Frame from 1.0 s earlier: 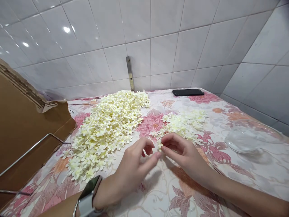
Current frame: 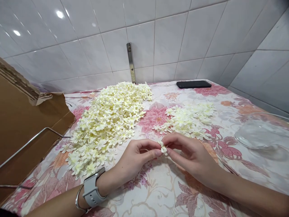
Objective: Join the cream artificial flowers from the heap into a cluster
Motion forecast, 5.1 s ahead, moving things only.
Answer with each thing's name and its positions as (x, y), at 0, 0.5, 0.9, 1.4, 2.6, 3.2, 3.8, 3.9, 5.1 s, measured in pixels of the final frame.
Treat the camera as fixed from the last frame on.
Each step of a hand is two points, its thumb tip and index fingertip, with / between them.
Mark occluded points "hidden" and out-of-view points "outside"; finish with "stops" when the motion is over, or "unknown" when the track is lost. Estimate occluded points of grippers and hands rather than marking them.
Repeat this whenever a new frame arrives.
cream artificial flower: (163, 149) (162, 146) (162, 149) (162, 147) (146, 136) (164, 150) (168, 152) (169, 156) (163, 157)
pair of cream artificial flowers: hidden hidden hidden hidden (176, 136) (179, 186) stops
left hand: (164, 152)/(164, 152) (163, 146)/(166, 150) (163, 149)/(165, 154) (162, 148)/(164, 154) (144, 134)/(144, 141) (163, 152)/(165, 154) (164, 149)/(175, 173) (165, 149)/(171, 168) (165, 154)/(163, 164)
right hand: (167, 148)/(162, 150) (163, 149)/(162, 148) (163, 148)/(163, 151) (163, 150)/(161, 150) (171, 132)/(168, 133) (166, 150)/(165, 144) (179, 155)/(175, 165) (183, 162)/(176, 172) (174, 158)/(157, 154)

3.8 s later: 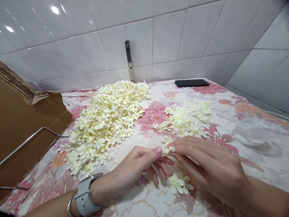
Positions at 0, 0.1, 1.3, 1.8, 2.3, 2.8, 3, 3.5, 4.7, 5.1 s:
cream artificial flower: (167, 150) (168, 154) (163, 155) (162, 152) (152, 148) (143, 150) (146, 153) (163, 155) (160, 151) (164, 155)
left hand: (164, 147)/(175, 171) (164, 148)/(170, 166) (164, 152)/(162, 162) (160, 150)/(157, 160) (154, 149)/(149, 156) (160, 151)/(153, 155) (167, 155)/(162, 159) (165, 155)/(163, 157) (167, 155)/(161, 170) (163, 150)/(160, 164)
right hand: (178, 153)/(174, 163) (182, 160)/(175, 170) (173, 157)/(157, 153) (168, 101)/(168, 107) (150, 94)/(149, 92) (164, 146)/(163, 147) (164, 153)/(164, 156) (163, 153)/(166, 153) (170, 160)/(163, 161) (176, 162)/(167, 165)

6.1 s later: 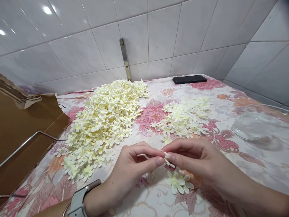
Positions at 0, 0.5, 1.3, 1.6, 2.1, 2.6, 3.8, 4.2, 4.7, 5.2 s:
cream artificial flower: (168, 159) (166, 157) (163, 156) (165, 158) (163, 155) (162, 160) (163, 157) (163, 163) (164, 164) (164, 156)
left hand: (165, 160)/(168, 159) (167, 162)/(169, 157) (160, 160)/(169, 153) (159, 164)/(168, 157) (165, 157)/(164, 160) (160, 154)/(162, 161) (158, 154)/(156, 155) (168, 171)/(163, 167) (163, 170)/(166, 171) (165, 165)/(170, 166)
right hand: (164, 157)/(161, 159) (164, 154)/(166, 156) (162, 155)/(161, 156) (163, 160)/(164, 156) (162, 161)/(165, 164) (164, 156)/(164, 164) (168, 158)/(175, 162) (166, 162)/(169, 169) (165, 163)/(166, 174) (162, 164)/(167, 168)

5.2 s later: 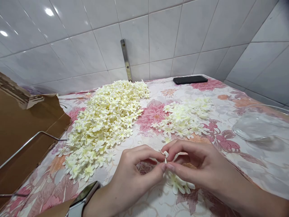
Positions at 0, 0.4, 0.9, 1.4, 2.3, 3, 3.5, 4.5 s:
cream artificial flower: (165, 156) (165, 154) (165, 156) (165, 160) (163, 158) (163, 157) (165, 161) (168, 165)
left hand: (167, 165)/(171, 165) (167, 162)/(171, 163) (167, 165)/(170, 164) (166, 172)/(170, 169) (152, 158)/(158, 166) (155, 159)/(160, 166) (157, 166)/(159, 171) (161, 169)/(166, 173)
right hand: (164, 164)/(169, 168) (166, 159)/(169, 165) (167, 164)/(170, 171) (167, 172)/(170, 178) (171, 161)/(179, 166) (166, 155)/(170, 169) (167, 160)/(175, 172) (167, 170)/(175, 182)

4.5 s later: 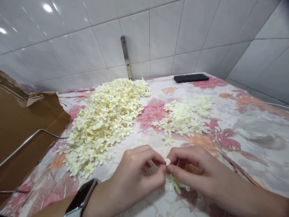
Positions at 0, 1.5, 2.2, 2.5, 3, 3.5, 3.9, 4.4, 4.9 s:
cream artificial flower: (168, 163) (168, 163) (167, 162) (166, 161) (165, 160) (163, 155) (165, 153) (168, 157) (166, 156)
left hand: (161, 167)/(166, 171) (167, 162)/(168, 172) (168, 168)/(164, 169) (162, 163)/(164, 175) (157, 157)/(159, 170) (154, 153)/(155, 166) (159, 155)/(160, 166) (161, 162)/(164, 175) (163, 155)/(160, 169)
right hand: (167, 168)/(175, 180) (162, 174)/(175, 175) (168, 164)/(186, 180) (167, 165)/(183, 183) (167, 157)/(176, 177) (167, 154)/(172, 169) (169, 155)/(168, 163) (171, 157)/(174, 169) (168, 153)/(178, 164)

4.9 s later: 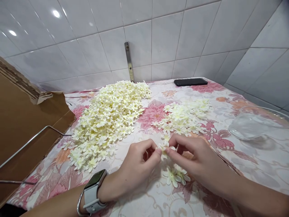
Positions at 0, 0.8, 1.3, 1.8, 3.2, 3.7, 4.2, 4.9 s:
cream artificial flower: (164, 151) (158, 147) (148, 138) (157, 146) (164, 150) hidden hidden hidden
cream artificial flower: hidden (177, 127) (172, 134) (167, 148) (178, 143) (186, 121) (164, 147) (168, 148)
left hand: (162, 151)/(159, 162) (157, 149)/(152, 166) (152, 140)/(153, 134) (159, 150)/(160, 157) (164, 147)/(163, 152) (157, 138)/(156, 143) (165, 148)/(164, 152) (166, 155)/(166, 159)
right hand: (166, 148)/(175, 158) (175, 126)/(183, 138) (170, 133)/(168, 134) (164, 150)/(160, 150) (164, 146)/(167, 153) (181, 124)/(175, 116) (163, 146)/(157, 146) (164, 147)/(184, 163)

